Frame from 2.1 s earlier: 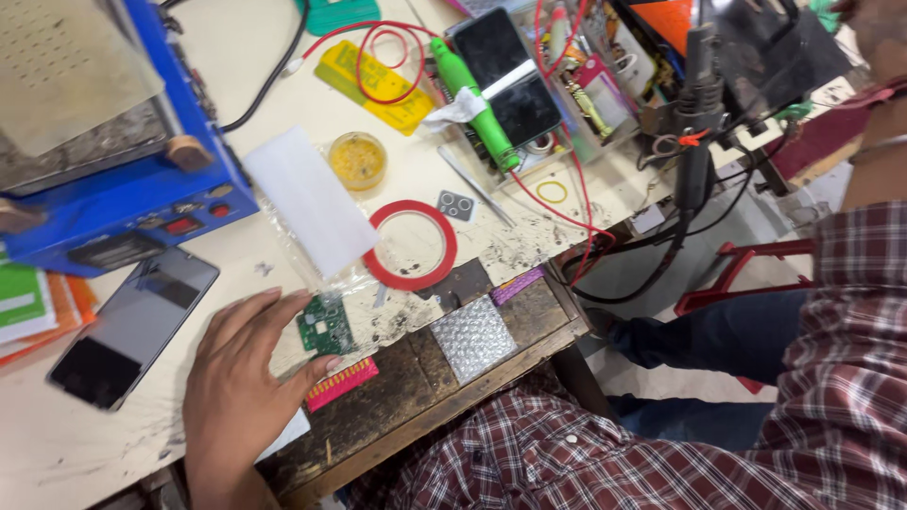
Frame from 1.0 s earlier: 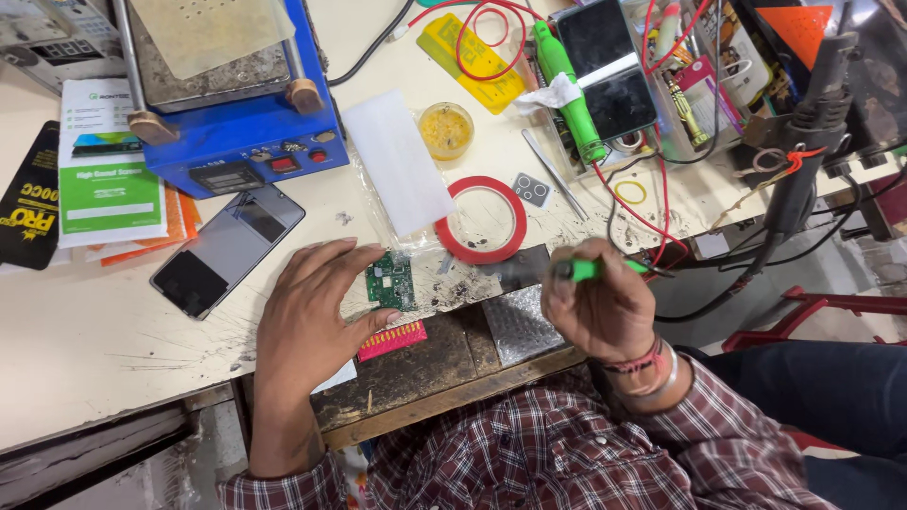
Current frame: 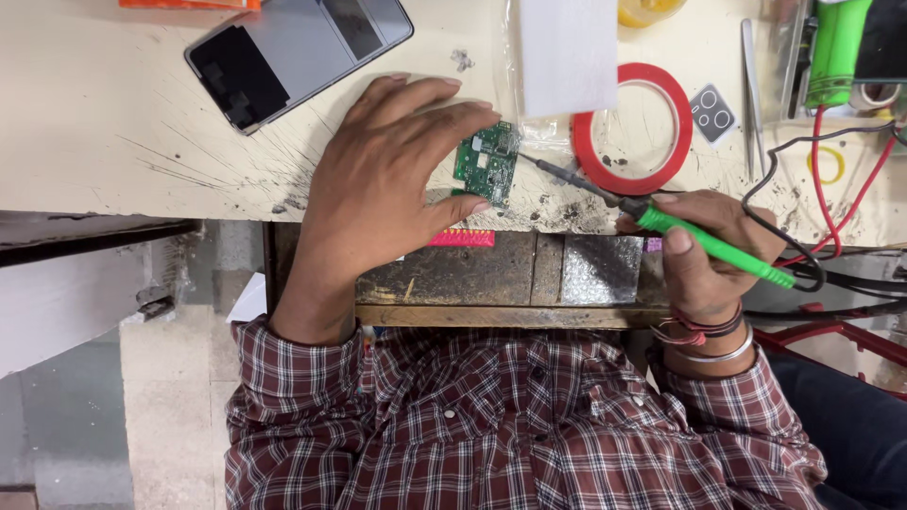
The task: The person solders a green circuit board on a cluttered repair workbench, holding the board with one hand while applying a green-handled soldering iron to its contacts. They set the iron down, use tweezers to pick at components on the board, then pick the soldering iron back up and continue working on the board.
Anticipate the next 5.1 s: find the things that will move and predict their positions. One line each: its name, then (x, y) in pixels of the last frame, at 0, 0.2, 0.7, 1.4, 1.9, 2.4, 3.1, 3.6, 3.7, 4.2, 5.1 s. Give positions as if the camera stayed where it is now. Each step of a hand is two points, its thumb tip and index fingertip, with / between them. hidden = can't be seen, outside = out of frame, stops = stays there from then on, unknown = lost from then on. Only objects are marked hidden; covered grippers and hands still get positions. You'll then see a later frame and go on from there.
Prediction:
green-handled soldering iron: (663, 222) (659, 229) (671, 232) (655, 251) stops
left hand: (483, 211)/(486, 116) (480, 212)/(484, 118) (478, 211)/(490, 125) (486, 212)/(505, 134) (490, 217)/(505, 135) stops
right hand: (671, 232)/(665, 210) (653, 236)/(656, 219) (666, 235)/(675, 214) (653, 240)/(649, 226) (651, 241)/(648, 227) (647, 244)/(644, 230) (651, 242)/(649, 232) (646, 244)/(642, 234) stops

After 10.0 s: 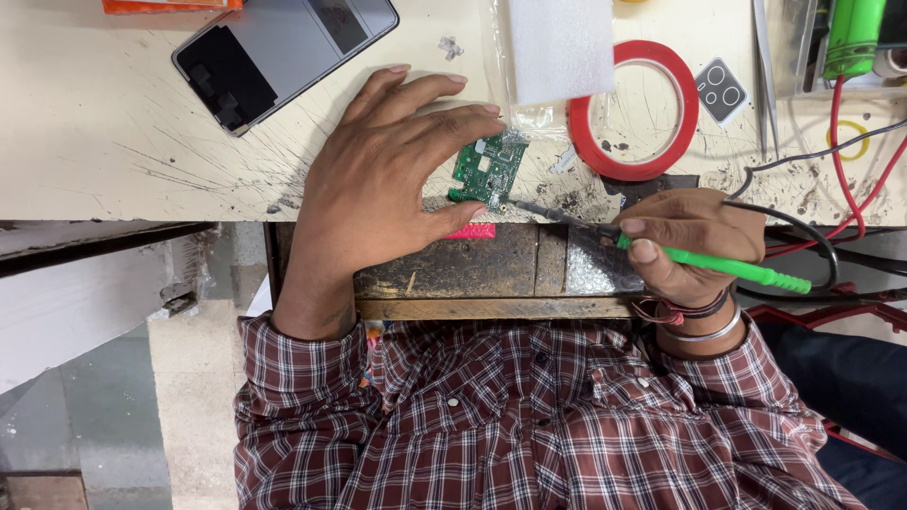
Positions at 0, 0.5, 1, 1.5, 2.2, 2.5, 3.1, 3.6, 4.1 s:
green-handled soldering iron: (652, 248) (650, 249) (648, 249) (646, 248) (643, 243) (630, 239) (645, 241) (652, 236) (656, 233)
right hand: (636, 239)/(635, 223) (635, 239)/(634, 224) (633, 239)/(632, 222) (629, 238)/(629, 222) (616, 236)/(625, 223) (611, 239)/(619, 226) (624, 236)/(627, 227) (629, 240)/(638, 228) (635, 232)/(645, 226)

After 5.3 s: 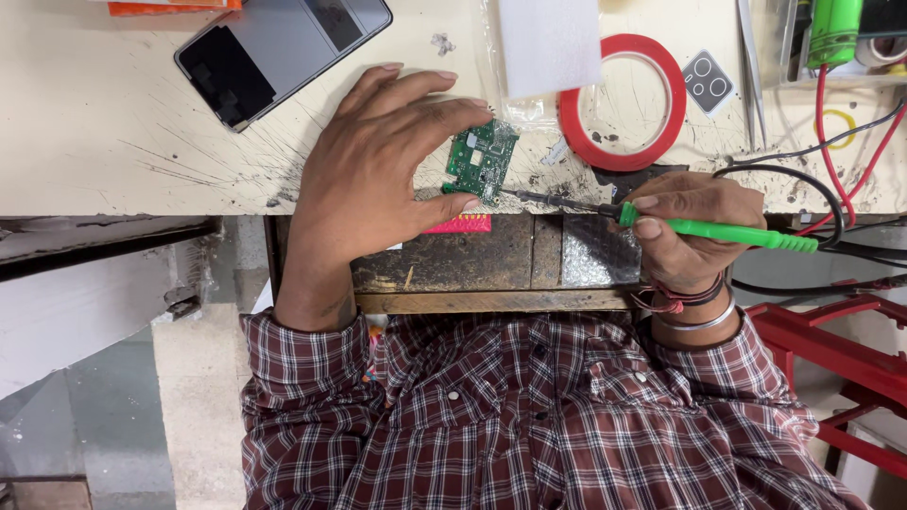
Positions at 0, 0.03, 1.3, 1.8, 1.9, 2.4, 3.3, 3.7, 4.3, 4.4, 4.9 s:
green-handled soldering iron: (653, 221) (654, 221) (653, 225) (651, 226) (651, 226) (652, 224) (654, 225) (666, 206) stops
right hand: (646, 220)/(650, 202) (645, 220)/(649, 202) (643, 220)/(646, 210) (640, 222)/(641, 210) (639, 221)/(641, 208) (639, 217)/(643, 207) (641, 220)/(649, 210) (664, 195)/(672, 188) stops

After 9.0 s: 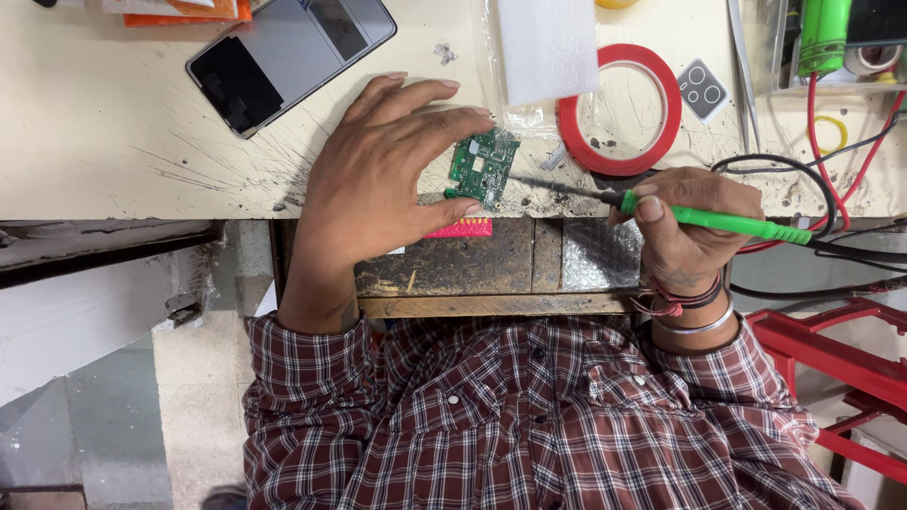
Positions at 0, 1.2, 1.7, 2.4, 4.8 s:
small green circuit board: (482, 167) (481, 168) (480, 169) (481, 168) (491, 219)
left hand: (475, 214)/(482, 122) (473, 215)/(482, 124) (473, 214)/(481, 124) (474, 217)/(481, 125) (374, 182)/(381, 174)

